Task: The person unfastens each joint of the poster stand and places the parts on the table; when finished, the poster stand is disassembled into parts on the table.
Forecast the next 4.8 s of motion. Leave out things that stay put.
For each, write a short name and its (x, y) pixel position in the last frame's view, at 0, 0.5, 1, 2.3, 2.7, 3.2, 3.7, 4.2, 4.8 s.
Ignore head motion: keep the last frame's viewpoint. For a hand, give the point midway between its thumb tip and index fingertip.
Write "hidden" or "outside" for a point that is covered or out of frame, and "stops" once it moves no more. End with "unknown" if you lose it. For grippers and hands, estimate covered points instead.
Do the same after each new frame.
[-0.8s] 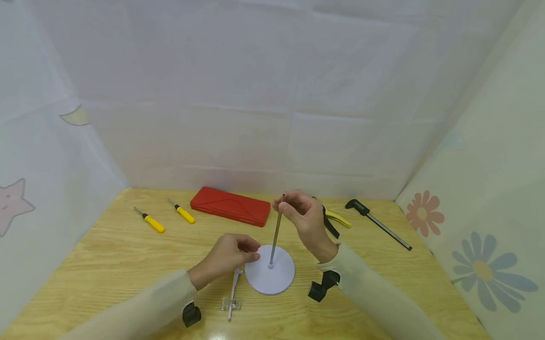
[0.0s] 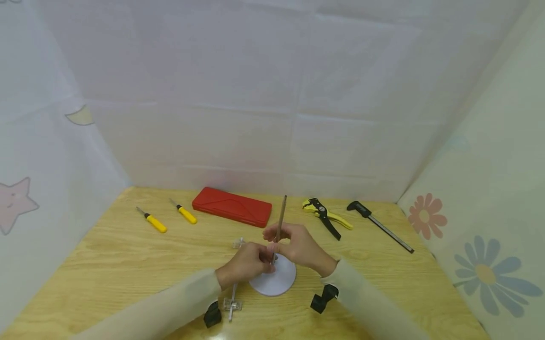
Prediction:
long metal rod: (279, 230) (279, 230) (279, 229) (278, 229) (279, 230) (287, 216) (299, 209) (303, 218) (305, 253)
right hand: (259, 242) (260, 253) (262, 253) (262, 251) (262, 251) (267, 241) (278, 233) (285, 242) (293, 272)

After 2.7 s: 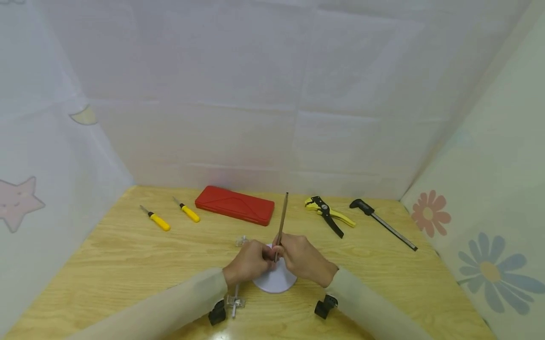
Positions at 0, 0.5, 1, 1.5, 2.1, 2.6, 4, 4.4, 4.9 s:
long metal rod: (281, 228) (289, 213) (301, 206) (305, 216) (308, 250) (308, 259) (304, 275) stops
right hand: (265, 249) (269, 238) (281, 230) (288, 239) (296, 269) (298, 277) (296, 290) stops

